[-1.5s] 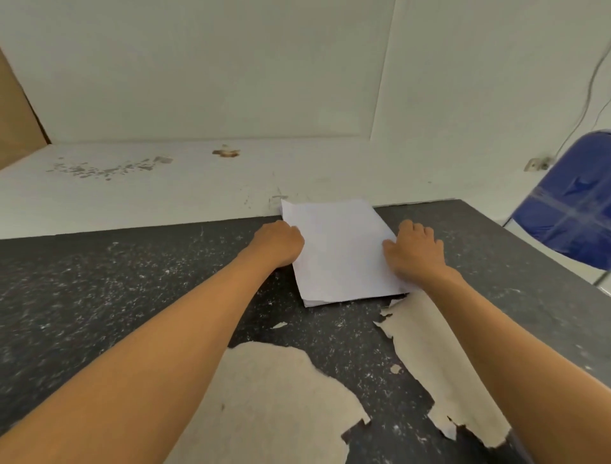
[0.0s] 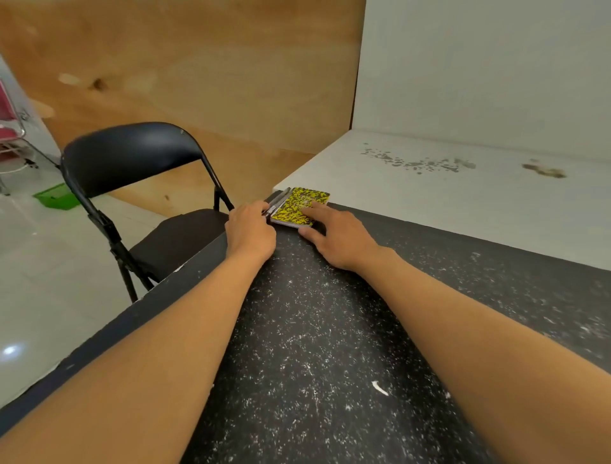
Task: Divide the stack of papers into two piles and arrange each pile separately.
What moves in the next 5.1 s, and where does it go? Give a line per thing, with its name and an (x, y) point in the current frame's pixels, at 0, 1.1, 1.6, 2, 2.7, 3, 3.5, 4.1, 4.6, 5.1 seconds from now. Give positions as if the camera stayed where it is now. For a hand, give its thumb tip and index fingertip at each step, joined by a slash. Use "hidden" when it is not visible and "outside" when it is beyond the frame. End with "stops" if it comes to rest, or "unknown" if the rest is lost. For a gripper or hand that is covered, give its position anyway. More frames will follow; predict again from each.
yellow patterned notebook: (300, 206) (466, 311) outside outside outside outside outside outside outside outside
clear pen with black cap: (281, 201) (366, 215) outside outside hidden hidden hidden hidden hidden hidden
left hand: (258, 217)/(264, 201) (280, 231)/(289, 215) (538, 320)/(562, 322) (588, 429)/outside outside outside/(590, 354) outside/(563, 292) (590, 328)/(554, 313) outside outside
right hand: (301, 226)/(303, 205) (489, 340)/(496, 352) outside outside outside outside outside outside outside outside

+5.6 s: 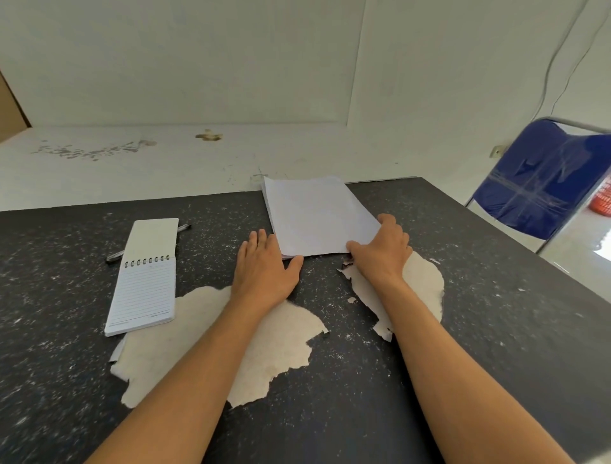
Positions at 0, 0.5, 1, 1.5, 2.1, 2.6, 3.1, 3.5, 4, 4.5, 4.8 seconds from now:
pile of white paper sheets: (318, 215) (319, 211) (334, 197) (280, 176) (155, 239) (190, 235) (260, 163) (287, 231) (243, 160) (235, 148) (237, 183)
left hand: (300, 251)/(271, 231) (300, 252)/(270, 230) (269, 231)/(256, 218) (175, 154)/(225, 168) (118, 243)/(111, 220) (161, 219)/(163, 192) (205, 177)/(207, 174) (254, 204)/(253, 209) (209, 129)/(194, 96) (169, 148)/(158, 122) (174, 155)/(153, 138)
right hand: (353, 243)/(379, 217) (369, 238)/(368, 240) (387, 207)/(387, 210) (344, 211)/(350, 203) (274, 257)/(289, 246) (279, 254)/(282, 258) (308, 247)/(308, 261) unknown

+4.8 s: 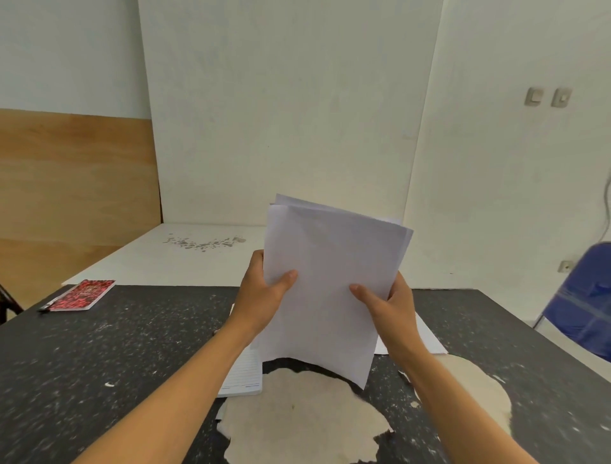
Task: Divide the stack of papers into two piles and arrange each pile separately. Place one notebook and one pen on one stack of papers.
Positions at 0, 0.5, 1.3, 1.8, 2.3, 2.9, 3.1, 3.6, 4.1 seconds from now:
yellow patterned notebook: (244, 373) (244, 373) (244, 373) (244, 373) (218, 344) (210, 337) (206, 380) (205, 388) (204, 385)
clear pen with black cap: (245, 332) (245, 332) (245, 332) (245, 332) (245, 332) (245, 332) (245, 332) (245, 332) (229, 339)
pile of white paper sheets: (327, 287) (324, 290) (243, 449) (250, 442) (246, 444) (246, 449) stops
left hand: (293, 267)/(280, 254) (273, 246)/(271, 247) (198, 344)/(190, 345) (196, 349)/(190, 355) (204, 349)/(189, 358) (210, 351)/(195, 362) (210, 352)/(199, 361) (209, 352)/(199, 359) (219, 320)/(207, 331)
right hand: (352, 286)/(365, 268) (377, 272)/(377, 281) (308, 369)/(313, 375) (311, 363)/(319, 372) (259, 333)/(264, 319) (266, 335)/(253, 326) (276, 345)/(250, 343) (227, 361)/(230, 349) (222, 363)/(229, 350)

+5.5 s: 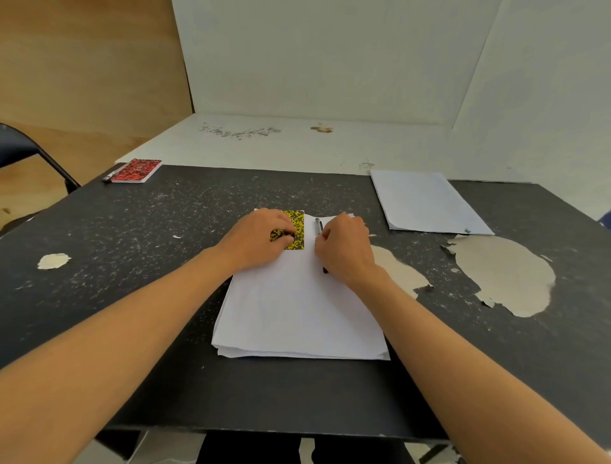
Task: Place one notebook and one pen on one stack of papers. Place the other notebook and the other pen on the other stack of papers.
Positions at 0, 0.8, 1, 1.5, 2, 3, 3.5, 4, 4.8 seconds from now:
yellow patterned notebook: (290, 230) (287, 230) (287, 230) (274, 194) (254, 156) (250, 148) stops
red patterned notebook: (136, 170) (136, 170) (136, 170) (136, 170) (136, 170) (136, 170) (137, 168) (165, 194) (281, 249)
clear pen with black cap: (321, 239) (314, 249) (313, 241) (294, 193) (268, 153) stops
clear pen with black cap: (114, 173) (114, 173) (114, 173) (114, 173) (114, 173) (116, 168) (117, 165) (117, 177) (281, 210)
pile of white paper sheets: (299, 292) (301, 291) (299, 286) (283, 234) (261, 182) (254, 163) stops
left hand: (291, 235)/(296, 229) (286, 244)/(288, 228) (286, 245)/(288, 229) (272, 207)/(274, 196) (251, 164)/(254, 158) (133, 162)/(125, 162) (104, 178)/(110, 173) (91, 188)/(95, 179) (267, 211)/(277, 205)
right hand: (330, 240)/(332, 247) (319, 259)/(322, 223) (312, 264)/(316, 230) (290, 218)/(295, 197) (267, 166)/(271, 159) (185, 166)/(187, 149) (145, 187)/(132, 167) (169, 204)/(160, 202) (300, 215)/(289, 220)

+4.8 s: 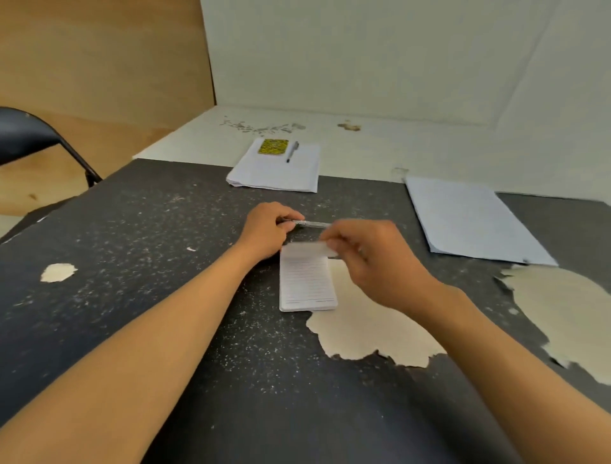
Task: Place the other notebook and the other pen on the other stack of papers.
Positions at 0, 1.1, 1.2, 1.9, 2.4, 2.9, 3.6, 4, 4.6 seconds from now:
red patterned notebook: (307, 276) (315, 256) (315, 255) (324, 244) (319, 251) (323, 248) (326, 244) stops
left hand: (291, 223)/(302, 217) (302, 220)/(305, 223) (300, 222)/(308, 221) (293, 228)/(298, 210) (312, 237)/(302, 213) (313, 243)/(301, 212) (282, 216)/(293, 204) (386, 195)/(397, 185) (460, 247)/(432, 221)
right hand: (333, 239)/(320, 243) (342, 220)/(332, 225) (351, 216)/(342, 217) (335, 248)/(335, 222) (332, 249)/(312, 230) (335, 244)/(333, 217) (348, 233)/(351, 219) (532, 251)/(555, 246) (530, 242)/(550, 242)

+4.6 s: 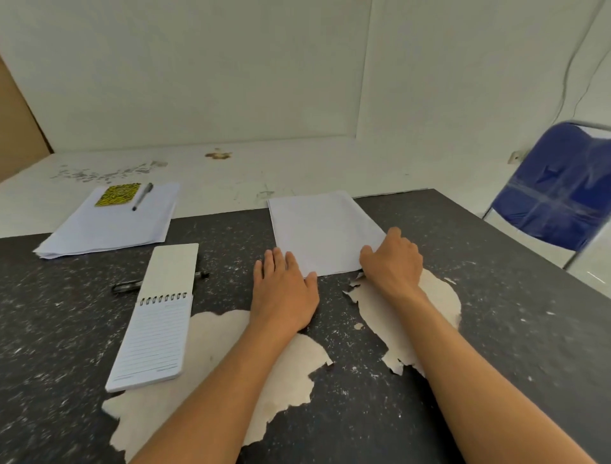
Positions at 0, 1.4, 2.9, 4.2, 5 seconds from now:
red patterned notebook: (159, 314) (159, 314) (159, 314) (148, 275) (143, 342)
pile of white paper sheets: (325, 232) (238, 301) (186, 419) (197, 420) (197, 428)
left hand: (311, 269)/(285, 247) (164, 277)/(178, 261) (90, 338)/(71, 372) (125, 349)/(112, 323) (97, 343)/(99, 319)
right hand: (370, 247)/(388, 241) (312, 251)/(297, 264) (248, 335)/(259, 344) (186, 317)/(192, 252) (149, 336)/(159, 317)

